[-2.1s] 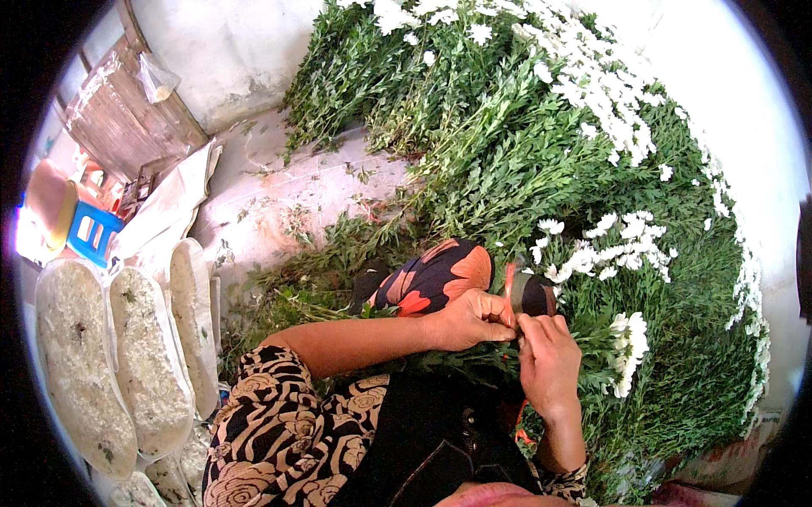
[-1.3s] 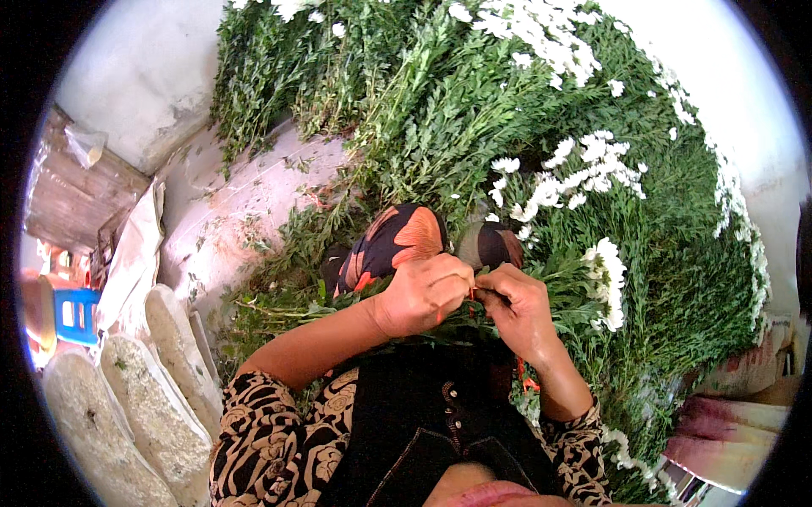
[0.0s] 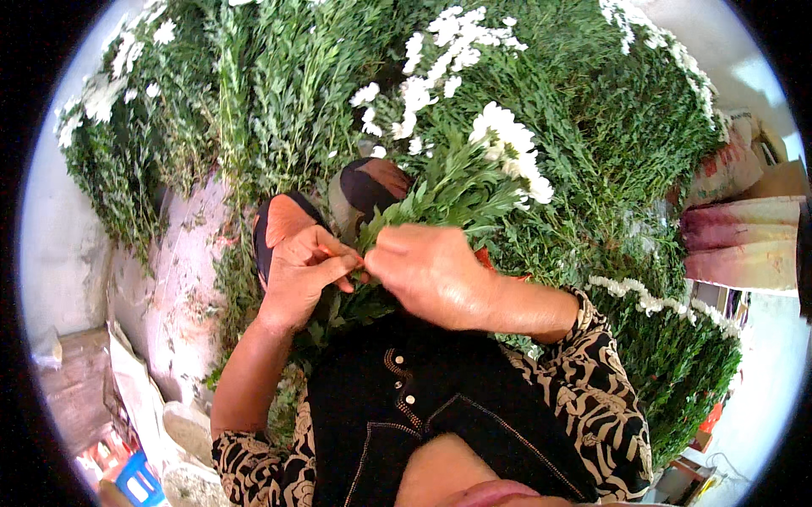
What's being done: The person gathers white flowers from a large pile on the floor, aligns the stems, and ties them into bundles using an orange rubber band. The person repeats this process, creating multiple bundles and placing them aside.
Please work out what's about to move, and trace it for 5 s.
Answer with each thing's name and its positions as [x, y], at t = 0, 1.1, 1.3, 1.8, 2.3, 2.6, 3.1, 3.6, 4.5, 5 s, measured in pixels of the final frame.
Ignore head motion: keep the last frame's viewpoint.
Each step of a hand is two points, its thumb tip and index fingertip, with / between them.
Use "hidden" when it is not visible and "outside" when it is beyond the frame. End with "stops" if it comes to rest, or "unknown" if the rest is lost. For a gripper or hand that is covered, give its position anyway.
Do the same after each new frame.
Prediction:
bunch of white chrysanthemums: [406, 228] [392, 236] [401, 229] [403, 198] [720, 341] [753, 385] [701, 383] hidden hidden hidden
orange tie string: [359, 269] [347, 250] [349, 259] [382, 232] [732, 333] [728, 396] hidden hidden hidden hidden
left hand: [352, 259]/[345, 256] [312, 284]/[324, 271] [307, 297]/[322, 281] [379, 289]/[379, 241] [426, 160]/[439, 128] [291, 100]/[294, 93] [364, 143]/[364, 144] [406, 204]/[407, 207] [406, 181]/[416, 186] [391, 193]/[402, 194]
right hand: [386, 276]/[391, 270] [372, 226]/[369, 220] [368, 236]/[369, 225] [402, 293]/[398, 284] [724, 323]/[723, 318] [735, 392]/[746, 406] [609, 286]/[623, 273] [489, 196]/[499, 190] [498, 167]/[497, 157] [479, 188]/[468, 171]

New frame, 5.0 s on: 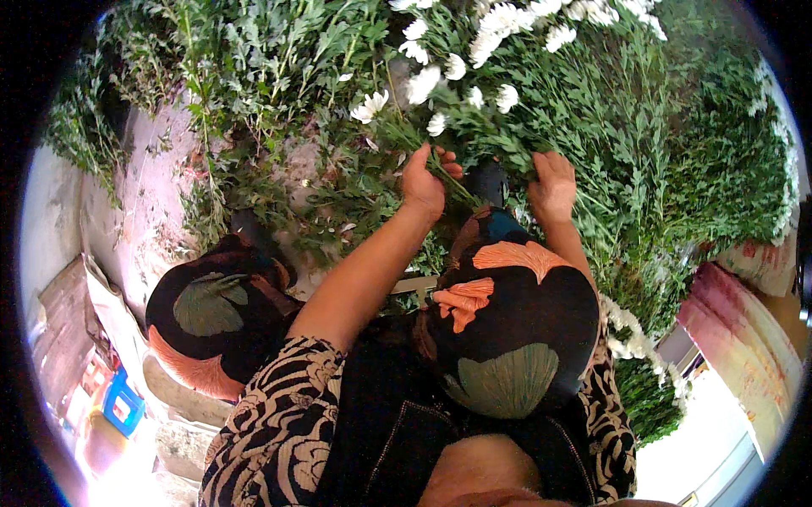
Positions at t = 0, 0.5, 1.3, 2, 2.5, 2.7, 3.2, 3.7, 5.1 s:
bunch of white chrysanthemums: [429, 158] [424, 142] [445, 141] [426, 134] [432, 130] [440, 128] [441, 128] [434, 126] [436, 135]
left hand: [423, 144]/[438, 149] [429, 132]/[441, 133] [439, 132]/[453, 125] [440, 125]/[458, 118] [427, 126]/[448, 118] [433, 126]/[452, 119] [442, 123]/[462, 117] [430, 118]/[452, 115] [428, 126]/[447, 121]
right hand: [540, 180]/[537, 155] [547, 166]/[557, 154] [478, 191]/[481, 173] [527, 169]/[524, 146] [509, 173]/[508, 152] [562, 159]/[573, 141] [610, 150]/[620, 138] [553, 144]/[565, 120] [513, 163]/[518, 142]

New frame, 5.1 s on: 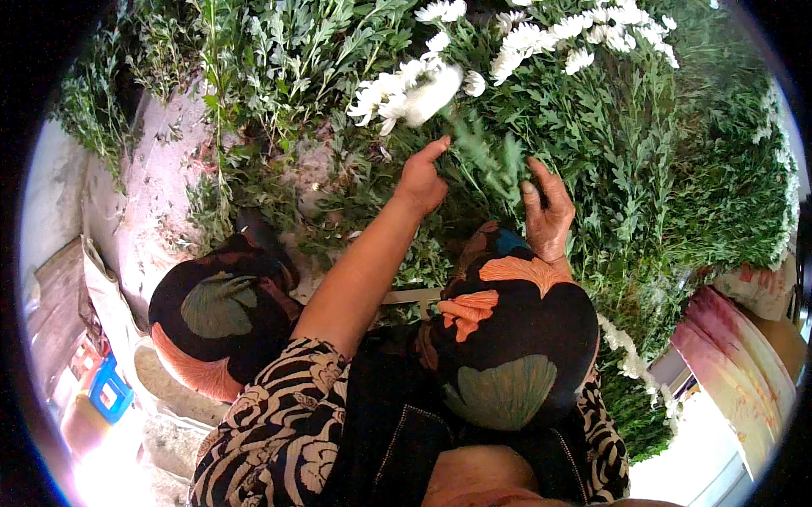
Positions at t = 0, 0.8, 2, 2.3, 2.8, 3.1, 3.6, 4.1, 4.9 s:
bunch of white chrysanthemums: [450, 150] [440, 158] [469, 141] [465, 139] [455, 160] [463, 165] [464, 161] [460, 158] [457, 158]
left hand: [443, 139]/[461, 136] [433, 142]/[450, 142] [460, 135]/[481, 130] [469, 136]/[492, 129] [448, 138]/[464, 138] [450, 136]/[470, 140] [455, 138]/[472, 139] [452, 137]/[469, 138] [449, 137]/[465, 139]
right hand: [524, 183]/[531, 162] [542, 146]/[549, 127] [526, 194]/[518, 155] [507, 201]/[494, 159] [536, 165]/[544, 139] [642, 140]/[662, 126] [578, 165]/[600, 144] [554, 151]/[569, 133] [562, 130]/[569, 123]

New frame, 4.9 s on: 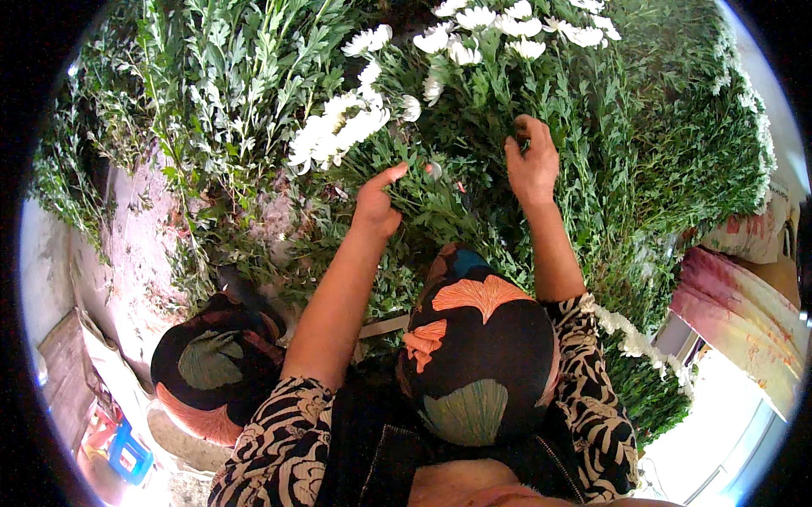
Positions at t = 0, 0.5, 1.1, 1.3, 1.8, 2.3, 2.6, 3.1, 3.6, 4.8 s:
bunch of white chrysanthemums: [412, 184] [414, 183] [408, 183] [413, 184] [411, 179] [409, 163] [410, 159] [416, 175] [422, 159] [421, 166]
left hand: [400, 166]/[417, 163] [402, 167]/[420, 163] [399, 165]/[418, 162] [405, 164]/[423, 161] [409, 161]/[429, 160] [412, 157]/[431, 155] [403, 158]/[427, 152] [412, 157]/[427, 158] [425, 150]/[434, 141] [422, 159]/[440, 154]
right hand: [510, 135]/[517, 126] [540, 146]/[543, 135] [542, 146]/[550, 137] [553, 159]/[563, 144] [672, 156]/[683, 135] [461, 199]/[444, 175] [452, 202]/[436, 178] [529, 165]/[537, 155] [471, 180]/[461, 156] [536, 154]/[547, 140]

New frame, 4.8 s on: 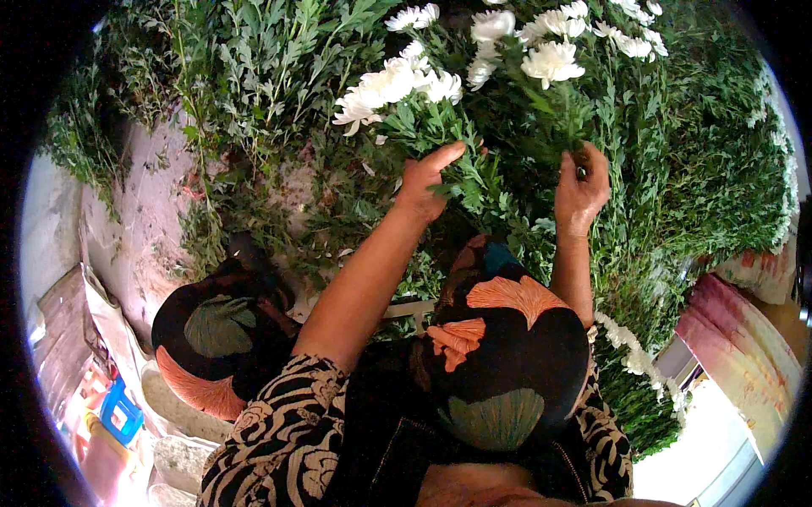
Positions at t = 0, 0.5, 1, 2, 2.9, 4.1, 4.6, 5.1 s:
bunch of white chrysanthemums: [450, 152] [452, 147] [460, 140] hidden [470, 366] [394, 303] [386, 308] [347, 409]
orange tie string: hidden hidden hidden hidden hidden [520, 303] [540, 299] [645, 297]
left hand: [452, 145]/[471, 142] [466, 152]/[477, 142] [477, 170]/[486, 152] unknown
right hand: [569, 155]/[581, 142] [546, 137]/[549, 117] [497, 156]/[491, 128] [556, 220]/[570, 196] [527, 376]/[516, 378] [532, 304]/[530, 304] [556, 314]/[558, 309] [619, 330]/[620, 326]

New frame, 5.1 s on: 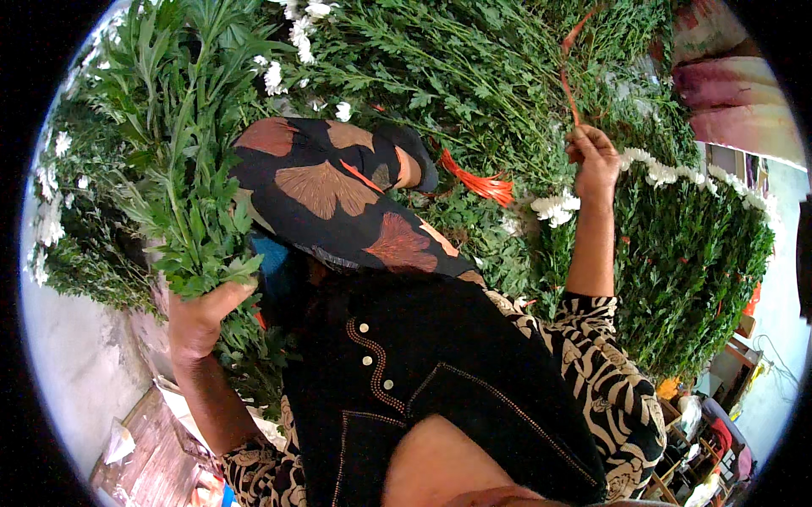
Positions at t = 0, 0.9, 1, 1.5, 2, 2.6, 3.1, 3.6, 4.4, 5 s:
bunch of white chrysanthemums: [197, 215] [294, 182] [311, 184] [271, 255] [272, 247] [289, 238] [275, 247] [275, 251] [259, 240] [264, 237]
orange tie string: [568, 82] [269, 284] [273, 211] [250, 215] [228, 205] [248, 202] [248, 223] [264, 252] [259, 237] [269, 234]
left hand: [246, 282]/[232, 246] [292, 240]/[270, 216] [305, 227]/[284, 208] [235, 227]/[236, 230] [258, 205]/[255, 197] [273, 201]/[262, 202] [264, 204]/[256, 210] [252, 237]/[235, 238] [228, 235]/[229, 239] [219, 213]/[230, 227]
right hand: [580, 133]/[579, 129] [289, 290]/[284, 287] [229, 214]/[223, 214] [225, 196]/[219, 195] [209, 201]/[203, 200] [242, 197]/[234, 192] [255, 226]/[246, 224] [254, 204]/[238, 209] [295, 227]/[280, 225] [319, 217]/[303, 214]

